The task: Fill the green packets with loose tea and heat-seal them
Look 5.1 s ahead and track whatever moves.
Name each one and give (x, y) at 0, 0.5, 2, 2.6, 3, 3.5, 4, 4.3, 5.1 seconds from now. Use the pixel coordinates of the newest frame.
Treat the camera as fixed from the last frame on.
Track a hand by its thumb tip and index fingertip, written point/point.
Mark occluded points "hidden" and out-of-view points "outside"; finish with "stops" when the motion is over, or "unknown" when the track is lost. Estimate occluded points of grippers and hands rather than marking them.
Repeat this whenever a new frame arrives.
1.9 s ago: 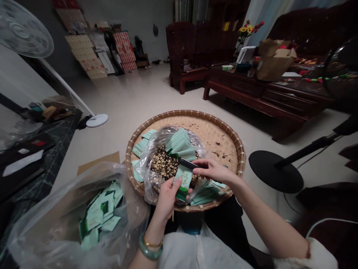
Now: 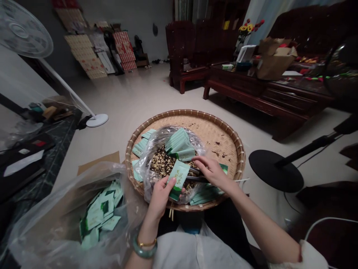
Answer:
green tea packet: (178, 179) (162, 177) (109, 218) stops
green tea packet: hidden (186, 156) (184, 173) (184, 178) (182, 178) (184, 180) (182, 180) (171, 178) (161, 182)
left hand: (179, 178)/(180, 178) (156, 179)/(161, 174) (178, 180)/(181, 176) (176, 184)/(180, 179) (176, 183)/(179, 178) (171, 179)/(175, 172) (182, 186)/(182, 171) (175, 183)/(166, 171) (168, 184)/(155, 176)
right hand: (193, 165)/(190, 162) (196, 151)/(189, 157) (191, 166)/(186, 157) (190, 167)/(191, 168) (188, 180)/(187, 179) (189, 186)/(187, 190) (181, 180)/(187, 190) (180, 156)/(176, 158) (160, 168)/(154, 163)

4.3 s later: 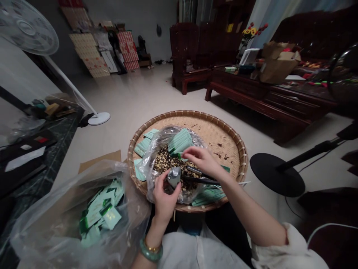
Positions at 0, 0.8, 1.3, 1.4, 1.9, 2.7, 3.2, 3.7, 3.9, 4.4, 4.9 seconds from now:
green tea packet: (174, 178) (164, 182) (162, 180) (162, 179) (165, 175) (170, 172) (173, 173) (173, 174) (173, 174) (166, 181) (170, 180)
left hand: (178, 183)/(169, 171) (171, 184)/(158, 176) (170, 183)/(158, 175) (170, 182)/(158, 174) (172, 179)/(161, 169) (173, 176)/(166, 165) (176, 175)/(170, 164) (177, 176)/(170, 164) (176, 176)/(170, 163) (174, 180)/(164, 167) (175, 178)/(167, 167)
right hand: (184, 156)/(180, 159) (163, 168)/(157, 162) (167, 164)/(160, 158) (170, 161)/(165, 155) (177, 157)/(176, 150) (184, 160)/(177, 155) (187, 163)/(181, 165) (185, 166)/(172, 166) (183, 167)/(169, 166) (182, 162)/(176, 161) (178, 172)/(174, 173)

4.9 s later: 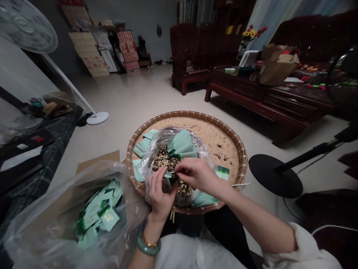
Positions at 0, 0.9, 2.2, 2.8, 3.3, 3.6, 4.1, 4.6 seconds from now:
green tea packet: (169, 182) (178, 174) (181, 189) (181, 189) (170, 191) (180, 188) (181, 189) (177, 185)
left hand: (175, 180)/(167, 168) (180, 188)/(178, 177) (185, 191)/(186, 185) (184, 193)/(186, 187) (183, 195)/(180, 188) (186, 194)/(185, 189) (180, 180)/(184, 188) (183, 181)/(183, 181)
right hand: (178, 173)/(174, 175) (187, 165)/(189, 169) (195, 192)/(191, 199) (188, 187)/(189, 191) (191, 166)/(184, 158) (179, 181)/(181, 184) (179, 178)/(180, 179) (192, 179)/(190, 172)

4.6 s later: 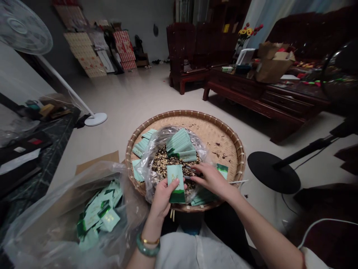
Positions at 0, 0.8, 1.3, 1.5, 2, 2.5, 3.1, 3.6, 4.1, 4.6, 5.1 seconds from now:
green tea packet: (176, 184) (179, 184) (182, 189) (182, 189) (182, 188) (182, 186) (177, 183) (184, 187) (116, 187) (115, 224) (115, 224)
green tea packet: hidden hidden hidden hidden hidden hidden hidden hidden hidden (189, 156) (186, 173)
left hand: (181, 180)/(182, 179) (185, 182)/(184, 181) (189, 186)/(189, 185) (189, 186)/(189, 186) (190, 186)/(189, 186) (189, 186)/(189, 186) (183, 182)/(183, 183) (191, 188)/(189, 189) (121, 195)/(127, 169) (174, 177)/(171, 163) (178, 179)/(181, 175)
right hand: (190, 177)/(189, 170) (201, 181)/(196, 167) (192, 180)/(188, 170) (192, 178)/(188, 169) (193, 179)/(189, 173) (197, 179)/(192, 168) (198, 177)/(196, 164) (185, 171)/(186, 174) (193, 154)/(193, 150) (199, 156)/(193, 156) (195, 170)/(188, 159)

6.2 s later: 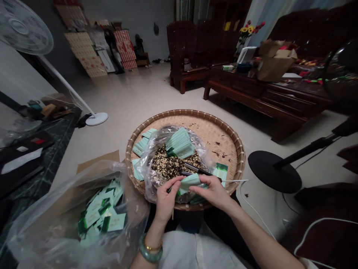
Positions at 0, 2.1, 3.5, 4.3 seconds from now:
green tea packet: (187, 183) (172, 174) stops
left hand: (179, 181)/(182, 178) (173, 180)/(167, 169) (175, 178)/(172, 167) (176, 176)/(170, 166)
right hand: (189, 188)/(187, 184) (199, 165)/(190, 161) (185, 166)/(174, 169) (174, 158)/(165, 157)

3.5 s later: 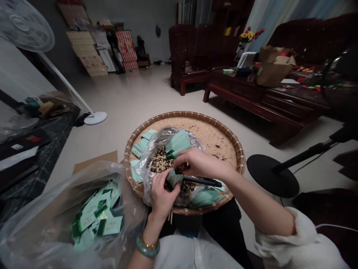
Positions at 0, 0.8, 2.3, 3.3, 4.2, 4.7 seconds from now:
green tea packet: (173, 179) (172, 178) (164, 174) (167, 175) (166, 175) (167, 179)
left hand: (175, 181)/(172, 169) (175, 179)/(170, 168) (167, 177)/(158, 167) (169, 178)/(163, 166) stops
right hand: (185, 169)/(175, 172) (175, 161)/(166, 160) (176, 171)/(171, 166) (175, 164)/(165, 159) (173, 164)/(165, 163) (176, 171)/(172, 172)

